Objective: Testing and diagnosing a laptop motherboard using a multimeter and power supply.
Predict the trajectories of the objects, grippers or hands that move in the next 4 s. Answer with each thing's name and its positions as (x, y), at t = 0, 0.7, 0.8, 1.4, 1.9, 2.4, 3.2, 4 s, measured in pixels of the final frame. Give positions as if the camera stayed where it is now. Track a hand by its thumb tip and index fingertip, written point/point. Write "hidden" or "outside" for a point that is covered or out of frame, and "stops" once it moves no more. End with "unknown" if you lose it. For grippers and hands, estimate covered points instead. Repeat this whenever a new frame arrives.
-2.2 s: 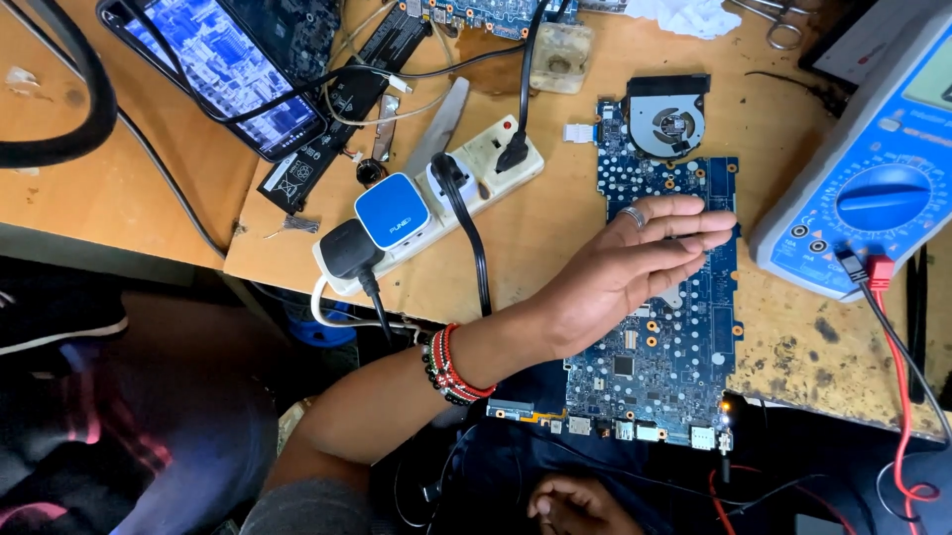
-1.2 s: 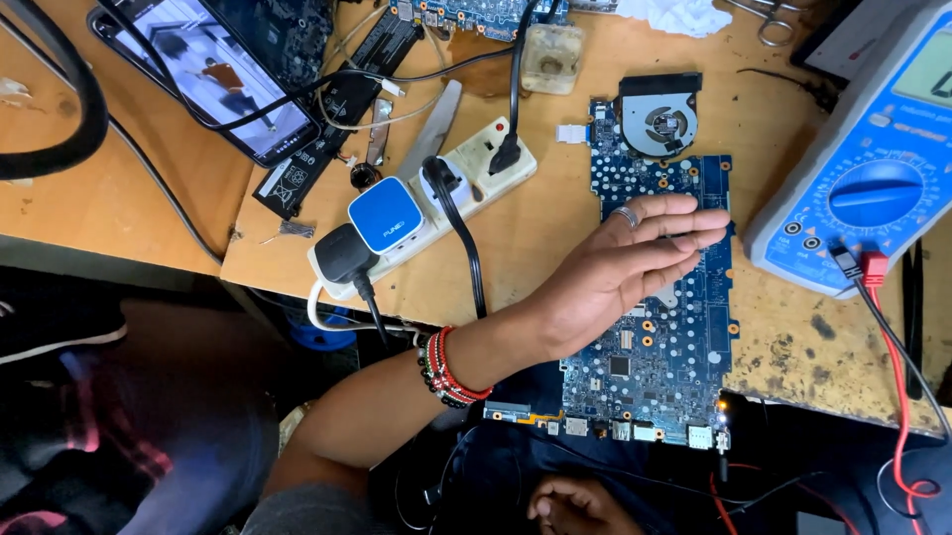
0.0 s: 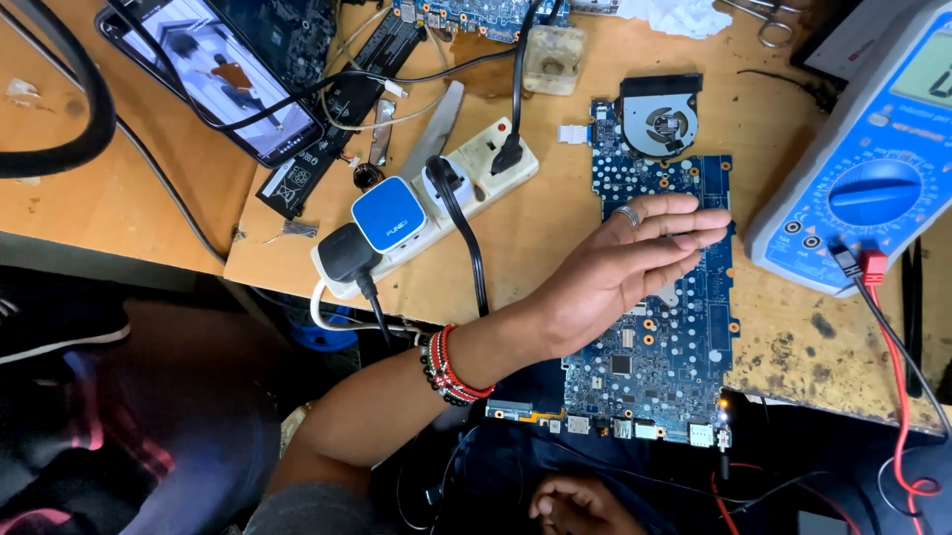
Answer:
left hand: (678, 247)/(700, 203) (679, 247)/(698, 204) (676, 246)/(698, 205) (679, 246)/(699, 202) (676, 245)/(696, 203) (671, 246)/(702, 226) (669, 249)/(688, 228) (671, 251)/(698, 232)

